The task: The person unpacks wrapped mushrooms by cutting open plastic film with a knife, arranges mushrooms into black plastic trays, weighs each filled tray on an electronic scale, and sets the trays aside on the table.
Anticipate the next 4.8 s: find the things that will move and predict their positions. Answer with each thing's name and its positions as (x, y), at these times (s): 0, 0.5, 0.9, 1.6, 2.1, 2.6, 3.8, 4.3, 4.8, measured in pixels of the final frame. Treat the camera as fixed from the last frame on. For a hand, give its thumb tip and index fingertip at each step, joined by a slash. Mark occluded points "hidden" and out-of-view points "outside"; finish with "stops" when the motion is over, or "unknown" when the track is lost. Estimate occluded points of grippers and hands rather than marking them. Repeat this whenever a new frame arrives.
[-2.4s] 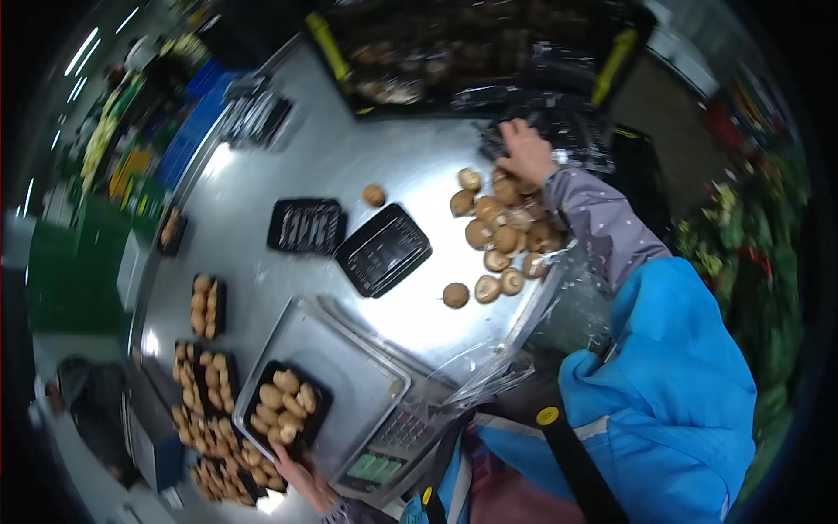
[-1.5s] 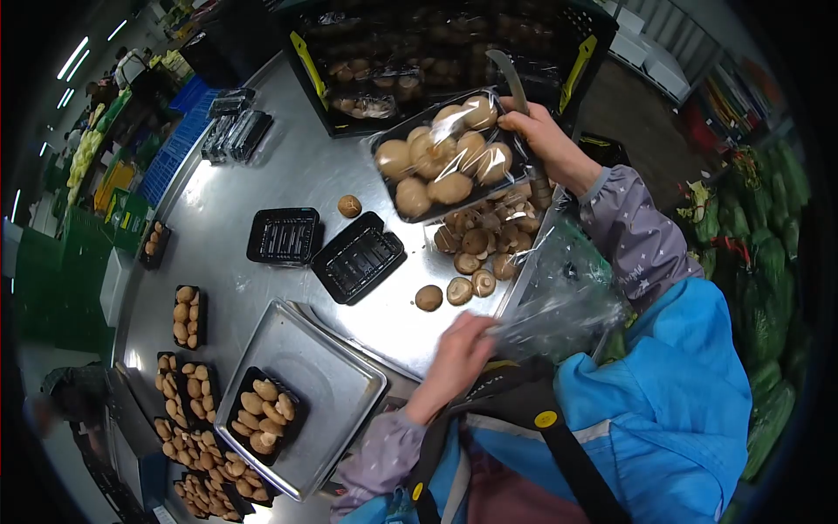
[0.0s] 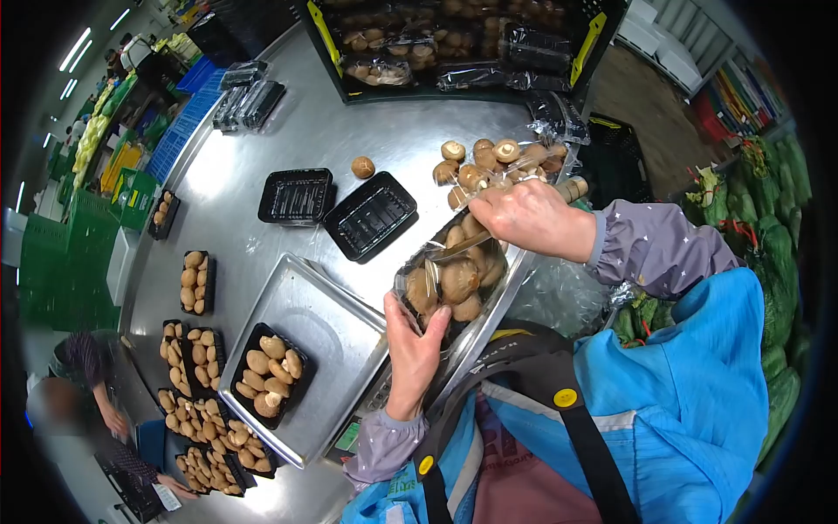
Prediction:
curved knife: (461, 215) (471, 236) (450, 287) (496, 258) (524, 240) (520, 217) hidden (631, 225) hidden
black tray of mushrooms: (452, 275) (451, 277) (458, 292) (460, 307) (474, 300) (483, 303) (499, 284) (568, 239) (570, 246)
clear plastic film: (452, 272) (451, 274) (456, 288) (470, 311) (481, 295) (493, 285) (493, 308) (527, 243) (530, 241)
large brown mushroom: (458, 280) (456, 282) (452, 295) (446, 315) (469, 305) (476, 306) (486, 287) (564, 234) (569, 242)
brown mushroom: hidden hidden hidden (508, 308) (524, 302) (536, 309) (551, 298) (605, 272) (604, 280)
left hand: (450, 306)/(416, 283) (442, 306)/(413, 283) (434, 309)/(423, 290) (387, 317)/(420, 307) (401, 312)/(428, 299) (406, 314)/(433, 302) (409, 280)/(442, 269) (501, 270)/(504, 264) (508, 275)/(505, 258)
right hand: (494, 215)/(495, 209) (501, 217)/(499, 209) (460, 295)/(460, 265) (553, 252)/(560, 251) (530, 251)/(516, 213) (526, 233)/(518, 223) (563, 261)/(555, 273) (615, 242)/(598, 240) (619, 250)/(612, 254)

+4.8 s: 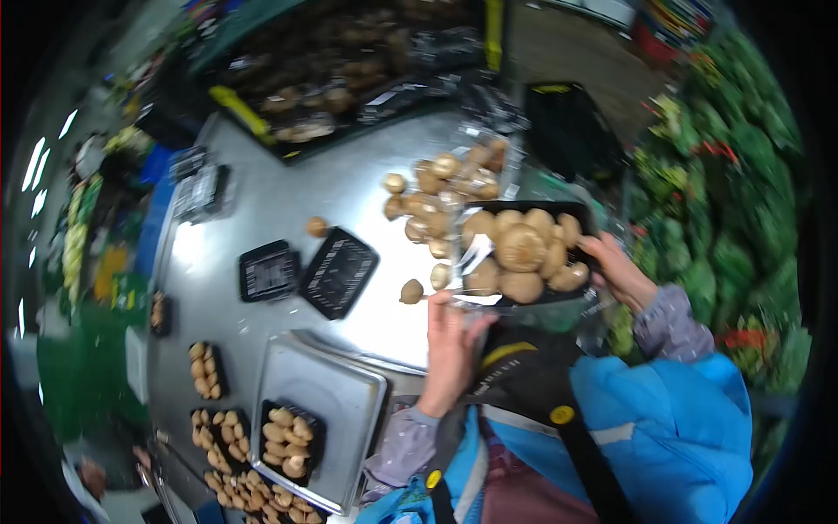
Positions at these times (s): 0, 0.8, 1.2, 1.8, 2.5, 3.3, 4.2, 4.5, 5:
curved knife: hidden hidden hidden (507, 216) (415, 302) (298, 404) (346, 479) (344, 485) hidden
black tray of mushrooms: (522, 253) (464, 258) (549, 222) (457, 288) (401, 315) (345, 430) (368, 465) (372, 465) (388, 455)
clear plastic film: (478, 262) (435, 259) (454, 250) hidden hidden hidden hidden hidden hidden
large brown mushroom: (520, 249) (456, 254) (550, 208) (445, 299) (416, 193) hidden hidden hidden hidden
brown mushroom: (568, 276) (513, 283) (604, 233) (524, 276) (466, 282) (402, 345) (367, 293) stops
brown mushroom: hidden hidden hidden (488, 279) (417, 298) (347, 408) (359, 462) (360, 473) (272, 436)
brown mushroom: hidden hidden hidden (472, 323) (421, 340) (373, 437) (392, 472) (401, 479) (407, 454)
left hand: (461, 305)/(455, 289) (507, 320)/(502, 316) (464, 304)/(470, 299) (394, 330)/(406, 300) (356, 370)/(360, 347) (331, 487)/(331, 465) (353, 513)/(352, 494) (359, 512)/(357, 494) (370, 501)/(368, 480)
right hand: (580, 237)/(575, 241) (513, 279)/(512, 266) (601, 211)/(589, 209) (499, 244)/(489, 237) (424, 208)/(416, 173) (326, 438)/(305, 422) (358, 471)/(321, 469) (358, 482)/(326, 480) (265, 444)/(252, 427)

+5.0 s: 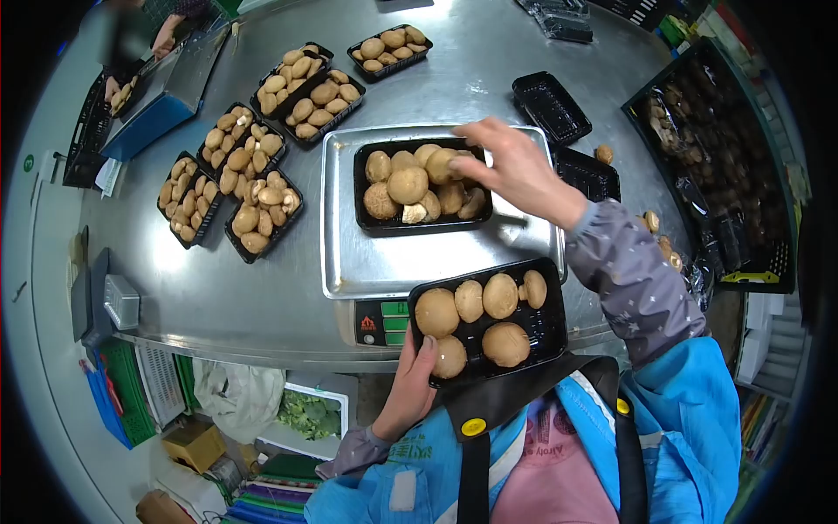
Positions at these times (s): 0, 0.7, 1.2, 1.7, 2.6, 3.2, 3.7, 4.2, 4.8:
curved knife: hidden hidden hidden (637, 173) (652, 254) (640, 257) (626, 253) (630, 251) hidden
black tray of mushrooms: (422, 185) (422, 185) (422, 185) (422, 185) (423, 186) (270, 177) (204, 267) (204, 227) hidden
black tray of mushrooms: (487, 321) (610, 241) (607, 174) (594, 183) stops
brown mushroom: (445, 165) (448, 166) (448, 166) (448, 166) (451, 166) (268, 151) hidden hidden hidden
brown mushroom: (505, 343) (617, 263) (615, 195) (597, 199) (603, 202) stops
left hand: (428, 335)/(429, 310) (424, 298)/(427, 262) (293, 251)/(283, 230) (333, 229)/(315, 209) (362, 218)/(351, 180) (244, 244)/(224, 210) (200, 307)/(185, 300) (207, 260)/(201, 266) (288, 150)/(286, 135)
right hand: (462, 163)/(467, 137) (645, 220)/(631, 220) (647, 179)/(634, 185) (631, 173)/(631, 176) (631, 250)/(623, 244) (616, 258)/(610, 253) (603, 253)/(597, 248) (609, 257)/(604, 253) (685, 224)/(688, 215)

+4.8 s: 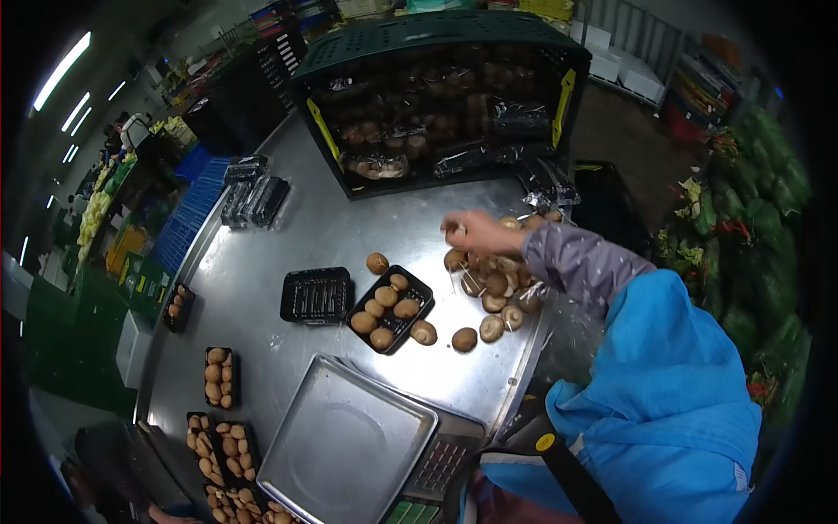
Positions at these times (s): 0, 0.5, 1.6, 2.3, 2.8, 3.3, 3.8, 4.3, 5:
curved knife: hidden hidden (482, 379) (496, 390) (507, 398) (503, 385) (539, 438) (551, 384) (561, 307)
black tray of mushrooms: (461, 160) (399, 133) (468, 398) (487, 406) (486, 409) (496, 406) (507, 408) (500, 409) (511, 363)
clear plastic film: (461, 160) (399, 133) (467, 398) (487, 405) (483, 406) (497, 398) (507, 411) (524, 427) (533, 402)
left hand: (254, 506)/(244, 498) (267, 498)/(250, 491) (461, 410)/(429, 395) (472, 416)/(448, 404) (440, 413)/(445, 402) (452, 405)/(450, 394) (464, 401)/(465, 391) (450, 401)/(464, 394) (450, 368)/(470, 355)
right hand: (450, 238)/(444, 227) (417, 144)/(414, 127) (505, 353)/(498, 344) (514, 348)/(511, 340) (506, 385)/(489, 368) (514, 384)/(508, 365) (545, 410)/(540, 406) (570, 413)/(562, 407) (553, 326)/(552, 338)

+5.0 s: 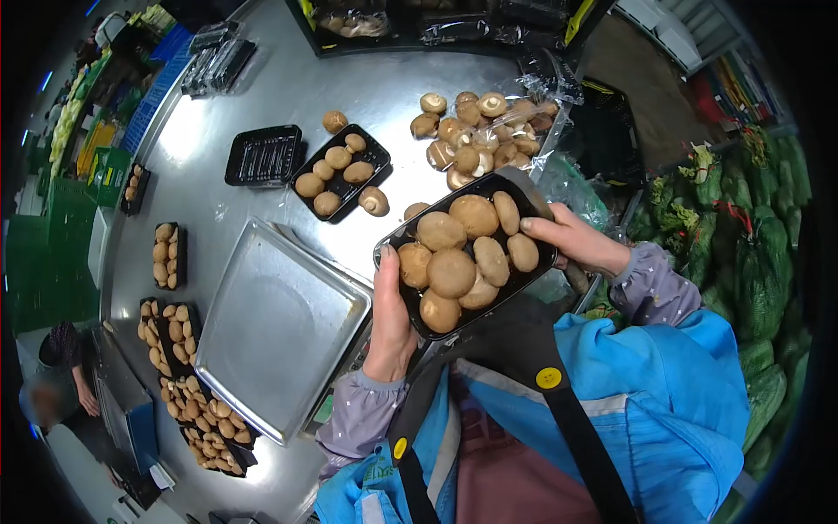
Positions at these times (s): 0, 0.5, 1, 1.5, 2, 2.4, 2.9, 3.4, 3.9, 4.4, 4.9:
curved knife: (538, 202) (537, 168) (366, 171) (240, 192) hidden hidden hidden hidden (298, 219) (285, 255) (252, 349)
black tray of mushrooms: (465, 254) (453, 207) (285, 316) (269, 331) (269, 331) (269, 331) (269, 331) (269, 331) (269, 331) (269, 331) (236, 390)
brown mushroom: (357, 172) (357, 172) (350, 172) (279, 214) (261, 317) (261, 317) (261, 317) (261, 317) (261, 317) (261, 317) (226, 377)
brown mushroom: (338, 157) (338, 157) (338, 157) (337, 156) (337, 154) (336, 153) (223, 360) (241, 329) (241, 329) (241, 329) (215, 385)
left hand: (385, 247)/(415, 235) (441, 294)/(426, 248) (255, 372)/(265, 350) (252, 385)/(236, 377) (250, 392)/(230, 382) (246, 401)/(230, 394) (268, 393)/(243, 385) (263, 411)/(242, 405) (248, 423)/(230, 416) (262, 400)/(244, 388) (260, 436)/(232, 424)
right hand: (523, 222)/(520, 236) (520, 180)/(512, 199) (352, 177)/(361, 165) (266, 239)/(264, 203) (261, 233)/(251, 214) (339, 165)/(322, 148) (229, 373)/(199, 352) (210, 340)/(192, 327) (290, 249)/(294, 243) (284, 284)/(286, 274) (260, 376)/(251, 358)

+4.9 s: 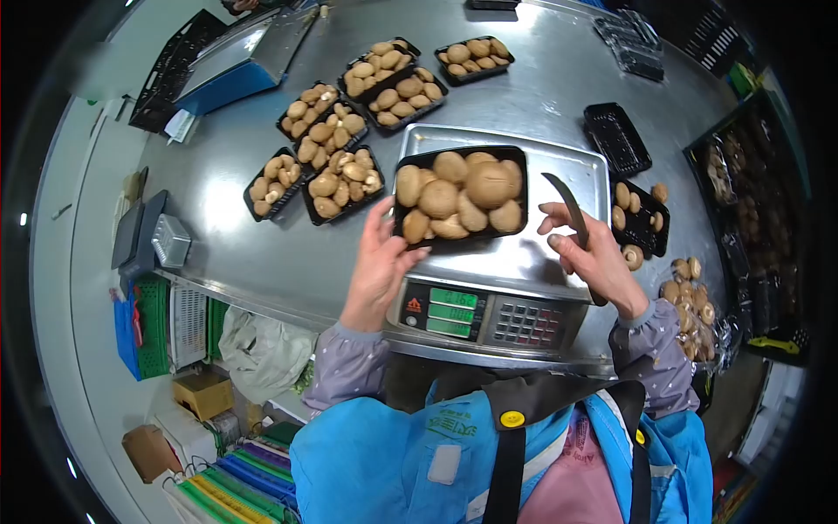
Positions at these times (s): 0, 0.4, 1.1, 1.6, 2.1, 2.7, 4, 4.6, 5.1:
curved knife: (577, 223) (580, 227) (651, 238) (708, 210) (736, 194) (747, 250) (666, 302) (658, 305) (665, 385)
black tray of mushrooms: (460, 195) (270, 236) (266, 189) hidden hidden hidden (378, 167) stops
black tray of mushrooms: (719, 173) (719, 173) (719, 173) (719, 173) (719, 178) (706, 206) (611, 308) (621, 315) (599, 305)
brown mushroom: (490, 183) (274, 215) hidden hidden hidden hidden hidden hidden hidden
left hand: (405, 240)/(393, 197) (260, 281)/(245, 262) (267, 219)/(265, 218) unknown
right hand: (551, 238)/(545, 216) (554, 242)/(548, 228) (634, 252)/(633, 247) unknown

